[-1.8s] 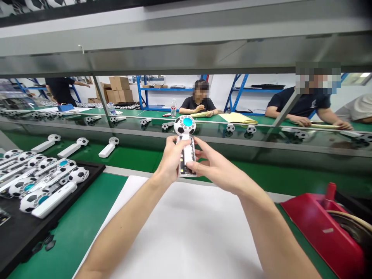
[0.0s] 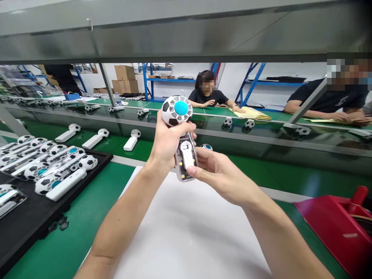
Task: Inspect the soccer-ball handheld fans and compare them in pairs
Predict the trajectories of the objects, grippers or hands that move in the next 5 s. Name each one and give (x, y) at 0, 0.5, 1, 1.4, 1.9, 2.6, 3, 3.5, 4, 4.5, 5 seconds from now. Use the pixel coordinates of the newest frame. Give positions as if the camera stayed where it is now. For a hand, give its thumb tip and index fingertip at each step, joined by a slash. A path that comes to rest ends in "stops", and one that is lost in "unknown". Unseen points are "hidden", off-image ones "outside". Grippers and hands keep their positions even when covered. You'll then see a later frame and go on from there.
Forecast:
left hand: (197, 124)/(179, 114) (198, 124)/(179, 112) (197, 127)/(179, 112) (196, 123)/(177, 104) (198, 123)/(175, 104) (198, 121)/(179, 105) (200, 120)/(186, 110) (198, 120)/(178, 108) (199, 121)/(180, 109) stops
right hand: (183, 166)/(179, 159) (186, 163)/(177, 154) (183, 166)/(181, 156) (183, 167)/(178, 158) (183, 169)/(178, 158) (183, 166)/(177, 154) (184, 166)/(178, 157) (183, 166)/(175, 150) (182, 173)/(174, 150) (184, 168)/(176, 151) (186, 169)/(177, 151)

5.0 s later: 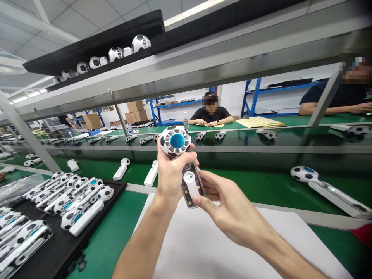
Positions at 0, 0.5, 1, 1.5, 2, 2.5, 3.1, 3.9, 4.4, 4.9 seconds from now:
soccer-ball handheld fan: hidden hidden hidden hidden hidden hidden (212, 171) (235, 179) stops
soccer-ball handheld fan: (152, 174) (152, 174) (152, 174) (152, 174) (152, 174) (152, 174) (152, 174) (192, 158) hidden hidden
soccer-ball handheld fan: (153, 174) (153, 174) (153, 174) (153, 174) (153, 174) (153, 174) (153, 174) (252, 166) hidden hidden
left hand: (197, 151)/(180, 141) (199, 154)/(180, 140) (198, 153)/(179, 138) (202, 155)/(181, 136) (199, 154)/(180, 139) (198, 153)/(184, 143) (203, 167)/(204, 166) (185, 160)/(190, 157) (196, 152)/(201, 135) (216, 162)/(195, 133)
right hand: (193, 196)/(183, 178) (194, 195)/(182, 179) (190, 197)/(181, 179) (191, 197)/(187, 183) (190, 197)/(184, 183) (192, 188)/(185, 175) (208, 170)/(206, 178) (245, 162)/(242, 167) (253, 150)/(235, 144) (238, 163)/(233, 139)

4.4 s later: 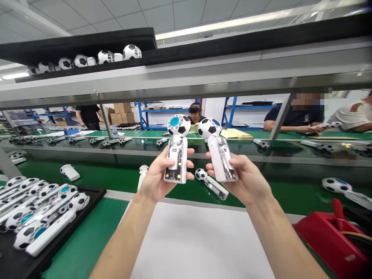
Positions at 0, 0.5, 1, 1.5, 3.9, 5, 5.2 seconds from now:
soccer-ball handheld fan: (177, 149) (189, 148) hidden hidden (168, 169) (175, 161) (176, 159)
soccer-ball handheld fan: (217, 150) (224, 149) (228, 153) (224, 153) (217, 179) (219, 161) (215, 162)
left hand: (177, 159)/(183, 143) (194, 168)/(178, 141) (194, 171)/(186, 145) (193, 166)/(189, 147) (172, 159)/(168, 159) (174, 156)/(170, 154) (170, 148)/(175, 150)
right hand: (225, 159)/(211, 153) (212, 170)/(210, 149) (218, 171)/(209, 149) (215, 164)/(209, 148) (215, 163)/(216, 162) (222, 159)/(219, 148) (219, 157)/(216, 149)

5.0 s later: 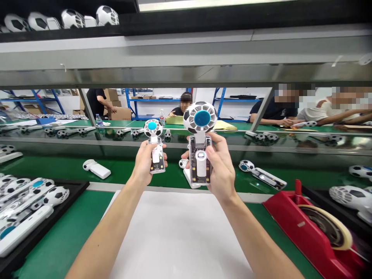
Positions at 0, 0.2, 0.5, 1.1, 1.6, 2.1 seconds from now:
soccer-ball handheld fan: (155, 146) (157, 142) (162, 143) (161, 158) (156, 164) (160, 168)
soccer-ball handheld fan: (201, 143) (198, 145) (193, 151) (203, 140) (207, 139) (207, 143)
left hand: (159, 145)/(156, 142) (154, 135)/(161, 138) (157, 136)/(163, 133) (167, 164)/(160, 154) (156, 169)/(155, 164) (158, 170)/(157, 167)
right hand: (205, 145)/(204, 135) (203, 143)/(201, 136) (195, 158)/(190, 144) (200, 161)/(207, 128) (203, 165)/(211, 127) (207, 168)/(210, 128)

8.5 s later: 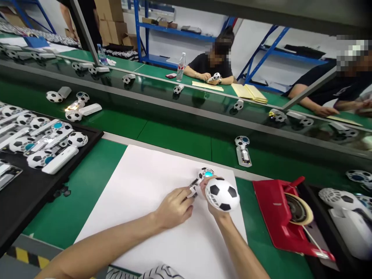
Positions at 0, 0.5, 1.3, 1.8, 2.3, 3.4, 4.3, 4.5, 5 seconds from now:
soccer-ball handheld fan: (220, 194) (228, 198) (241, 204) (233, 208) (256, 178) (236, 116) (235, 116) (231, 117) (230, 119)
soccer-ball handheld fan: (198, 184) (196, 184) (199, 184) (200, 185) (208, 158) (196, 110) stops
left hand: (191, 206)/(195, 202) (190, 204)/(193, 201) (190, 199)/(198, 188) (194, 200)/(194, 180) (216, 156)/(209, 155) (206, 126)/(196, 99) (205, 128)/(196, 102) (204, 124)/(197, 102) (205, 123)/(198, 103)

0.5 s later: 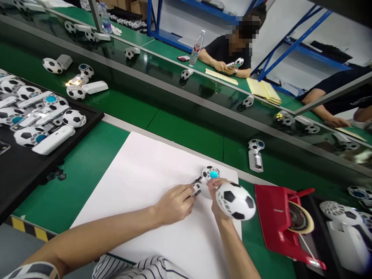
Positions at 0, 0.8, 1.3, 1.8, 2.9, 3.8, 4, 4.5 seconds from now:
soccer-ball handheld fan: (234, 202) (245, 209) (237, 212) (278, 190) (275, 118) (273, 117) (268, 118) (265, 119)
soccer-ball handheld fan: (201, 183) (203, 183) (204, 184) (224, 160) (232, 103) (229, 103) stops
left hand: (192, 203)/(196, 200) (191, 197)/(201, 186) (195, 197)/(197, 177) (236, 161)/(224, 157) (245, 125)/(231, 88) (241, 128)/(229, 92) (241, 123)/(230, 92) (241, 122)/(231, 93)

